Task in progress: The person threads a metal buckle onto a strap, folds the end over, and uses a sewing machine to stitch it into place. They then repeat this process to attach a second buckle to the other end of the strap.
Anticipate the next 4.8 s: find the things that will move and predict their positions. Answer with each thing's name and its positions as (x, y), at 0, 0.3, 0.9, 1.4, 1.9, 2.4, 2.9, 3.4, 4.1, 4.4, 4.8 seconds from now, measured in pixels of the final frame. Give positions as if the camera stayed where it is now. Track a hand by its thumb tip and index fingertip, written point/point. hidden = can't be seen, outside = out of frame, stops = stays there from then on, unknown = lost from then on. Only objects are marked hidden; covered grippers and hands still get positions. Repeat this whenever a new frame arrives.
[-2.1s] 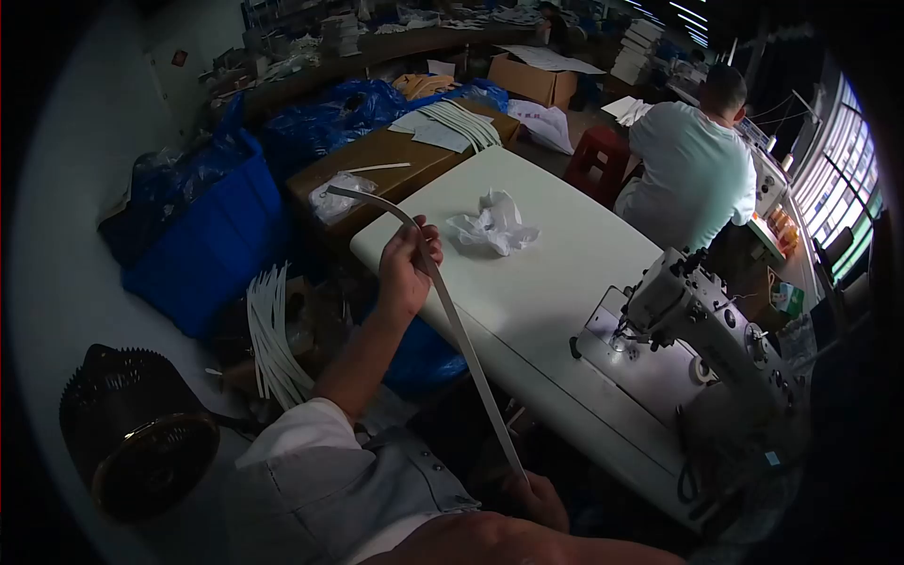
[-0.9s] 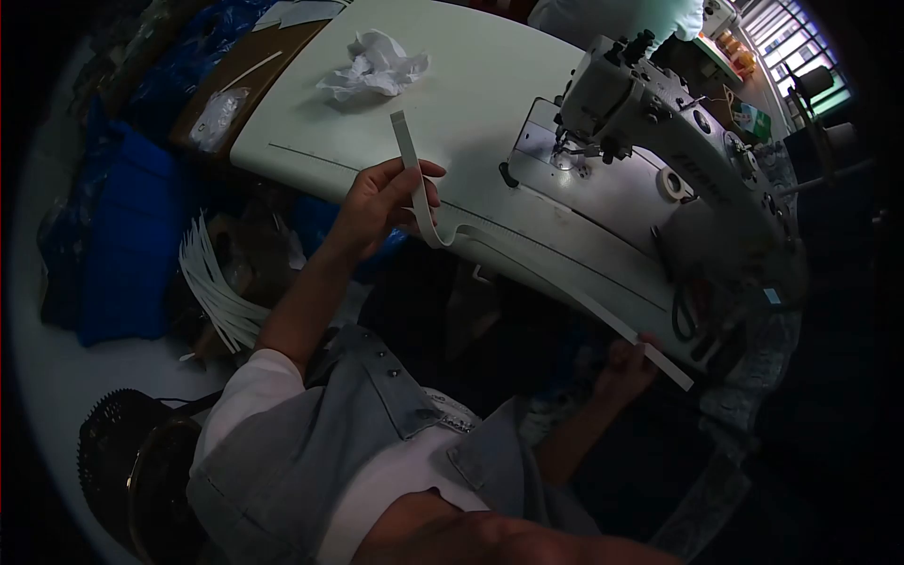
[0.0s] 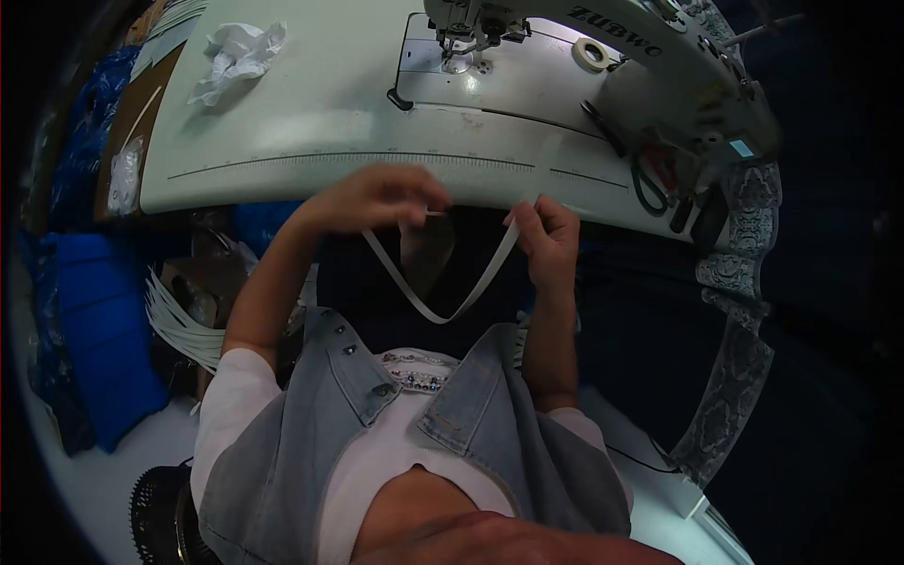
long white strap: (441, 319) (426, 292) (424, 284) (423, 288) (415, 303) (463, 213) (389, 150) (426, 141) (427, 92) (441, 87) (438, 91)
left hand: (427, 204)/(441, 186) (444, 66)/(432, 56) (428, 47)/(428, 41) (430, 33)/(432, 30) (404, 23)/(400, 25) (455, 242)/(465, 236) (309, 19)/(319, 15) (439, 68)/(434, 43) (428, 50)/(424, 46) (426, 57)/(423, 55) (433, 56)/(431, 52)
right hand: (520, 203)/(507, 223) (523, 207)/(508, 227) (515, 206)/(501, 226) (517, 210)/(504, 232) (493, 218)/(481, 232) (483, 172)/(473, 167) (464, 284)/(453, 267) (469, 262)/(454, 247) (444, 194)/(433, 169) (440, 152)/(433, 126) (439, 172)/(429, 155)

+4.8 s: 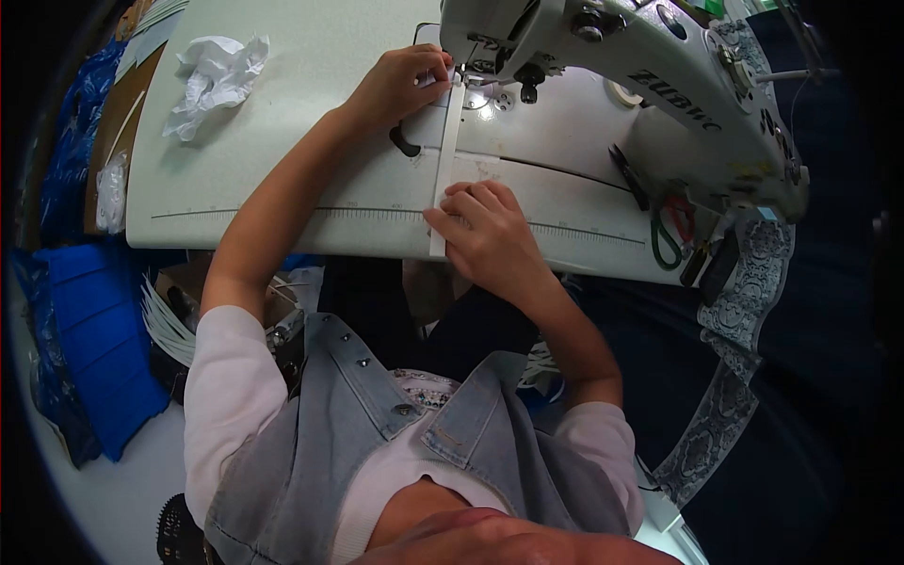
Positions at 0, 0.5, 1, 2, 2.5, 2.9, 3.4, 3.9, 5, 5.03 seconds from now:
long white strap: (451, 134) (452, 133) (453, 134) (453, 135) (454, 131) (454, 131) (456, 121) stops
left hand: (446, 85)/(444, 78) (449, 88)/(444, 84) (450, 84)/(448, 78) (429, 109)/(443, 102) (434, 122)/(454, 110) (430, 125)/(449, 118) (433, 126)/(450, 118) (438, 130)/(450, 124) (431, 112)/(423, 105) (418, 96)/(409, 91)
right hand: (449, 236)/(439, 219) (459, 225)/(447, 213) (460, 221)/(452, 211) (473, 215)/(459, 209) (467, 196)/(463, 179) (468, 196)/(464, 179) (472, 196)/(469, 182) (472, 193)/(468, 181) stops

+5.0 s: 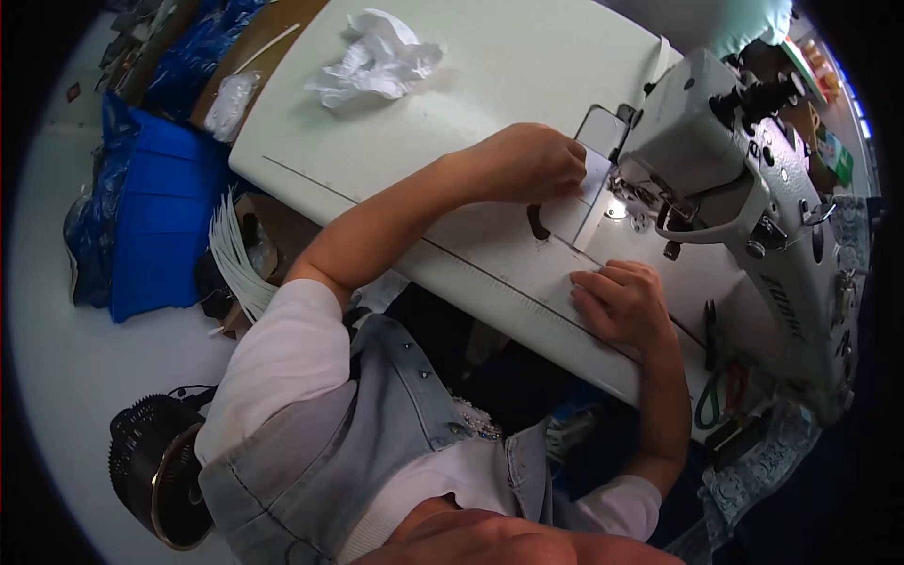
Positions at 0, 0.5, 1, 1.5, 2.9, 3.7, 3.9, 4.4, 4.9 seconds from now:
crumpled white wrapping paper: (376, 61) (374, 61) (377, 71) (359, 104) (343, 85) stops
metal buckle: hidden hidden hidden hidden hidden (474, 112) (567, 233) (603, 241) (597, 236)
left hand: (571, 185)/(565, 175) (405, 73)/(401, 63) (417, 84)/(421, 70) (393, 112)/(398, 110) (365, 55)/(375, 52) (463, 116)/(484, 97) (565, 227)/(577, 213) (573, 247)/(595, 233) (583, 234)/(607, 223)
right hand: (580, 294)/(583, 286) (594, 268)/(599, 269) (592, 270)/(597, 268) (595, 270)/(599, 264) (597, 271)/(600, 267) (601, 254)/(604, 250) (589, 233)/(583, 232) (611, 237)/(611, 248) (602, 238)/(606, 225)

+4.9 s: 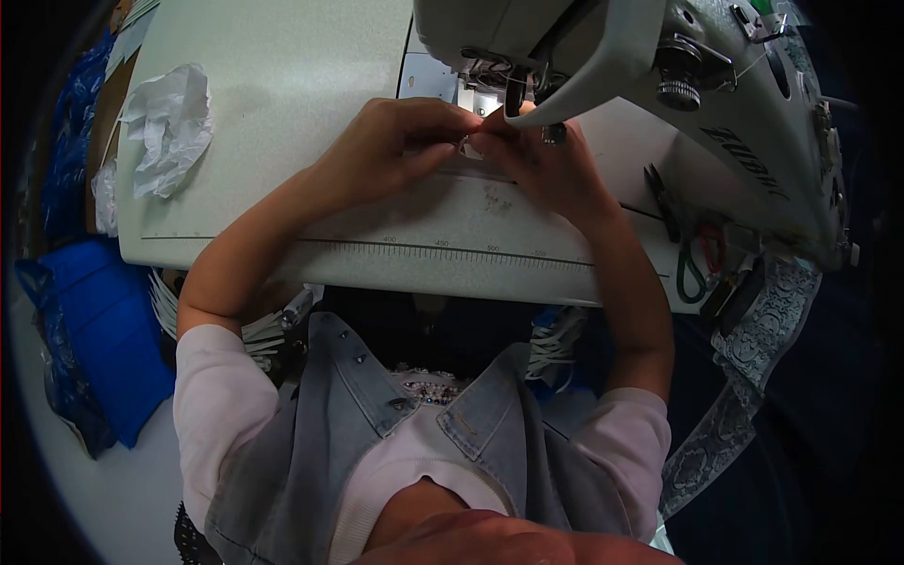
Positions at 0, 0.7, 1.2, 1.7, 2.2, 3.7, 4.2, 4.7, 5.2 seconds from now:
metal buckle: (470, 147) (453, 120) (465, 125) stops
left hand: (451, 152)/(475, 127) (462, 98)/(455, 84) (454, 127)/(457, 114) (457, 127)/(459, 114) (458, 127)/(462, 113) (454, 127)/(457, 116) (458, 124)/(459, 112) (460, 123)/(461, 111) (457, 130)/(463, 115)
right hand: (478, 147)/(477, 129) (459, 125)/(479, 124) (479, 131)/(489, 123) (487, 132)/(479, 104) (492, 141)/(484, 116) (502, 156)/(510, 156) (507, 161)/(517, 168) (499, 154)/(500, 142) (501, 149)/(510, 144)

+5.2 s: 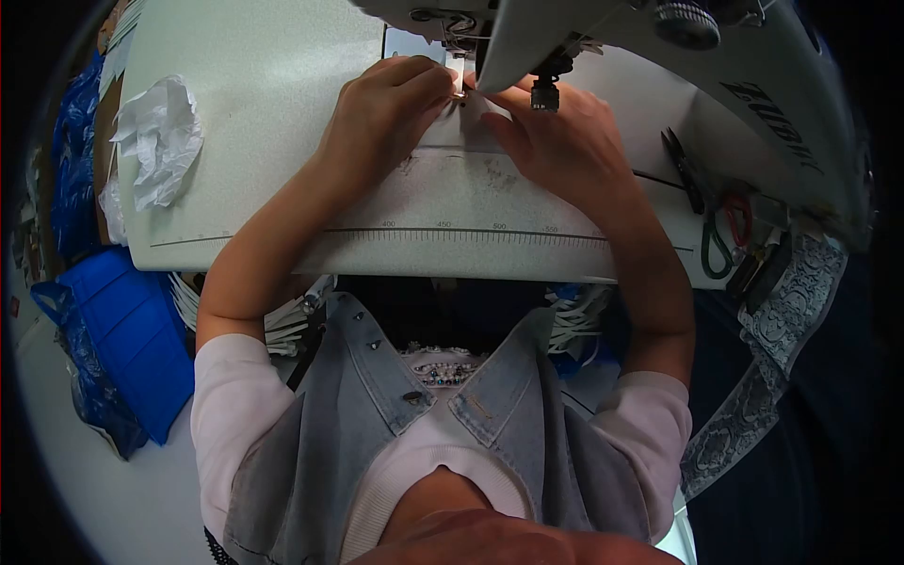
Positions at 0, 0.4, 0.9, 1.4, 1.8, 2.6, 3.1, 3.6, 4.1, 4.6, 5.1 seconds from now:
long white strap: (455, 76) (455, 74) (453, 77) (451, 75) (452, 73) (452, 67) (450, 58) (453, 55) (452, 55) (456, 55) (460, 54)
metal buckle: (458, 97) (456, 97) (452, 102) (445, 99) (447, 98) (450, 88) (451, 79) (453, 70) stops
left hand: (447, 101)/(450, 85) (448, 101)/(448, 89) (441, 109)/(448, 90) (438, 104)/(447, 87) (445, 102)/(447, 86) (450, 92)/(453, 77) (448, 80)/(452, 70) (452, 71)/(446, 62) (450, 70)/(442, 63) (406, 50)/(396, 41) (420, 16)/(421, 5)
right hand: (498, 117)/(508, 111) (499, 111)/(497, 103) (506, 110)/(511, 103) (466, 154)/(453, 114) (460, 153)/(457, 110) (461, 137)/(452, 96) (463, 128)/(453, 88) (471, 123)/(462, 86) (476, 120)/(475, 98) (540, 67)/(535, 91) (552, 64)/(541, 81)

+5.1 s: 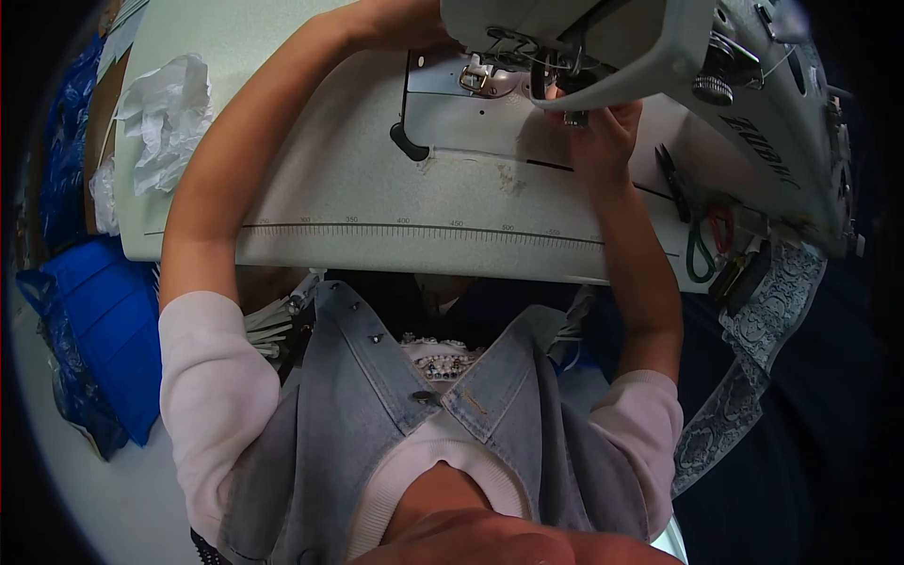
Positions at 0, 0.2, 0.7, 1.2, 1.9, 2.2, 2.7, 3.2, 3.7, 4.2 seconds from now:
long white strap: (475, 64) (473, 63) (277, 82) (246, 87) (243, 85) (258, 83) (289, 74) (286, 75) (379, 184) (432, 252)
metal buckle: (476, 79) (494, 81) (482, 86) (479, 89) (483, 86) (487, 77) (483, 73) (483, 70) hidden hidden
left hand: (440, 23)/(442, 13) (420, 52)/(426, 39) (431, 72)/(439, 53) (430, 73)/(441, 56) (427, 74)/(441, 61) (425, 72)/(440, 60) (439, 69)/(457, 62) (438, 75)/(465, 63) (451, 108)/(471, 86) (474, 123)/(479, 98)
right hand: (573, 84)/(561, 98) (575, 81)/(559, 87) (493, 80)/(503, 71) (493, 80)/(503, 71) (495, 79)/(505, 68) (494, 74)/(504, 64) (502, 80)/(508, 68) (517, 98)/(518, 89) (539, 104)/(576, 74) (581, 160)/(583, 138)

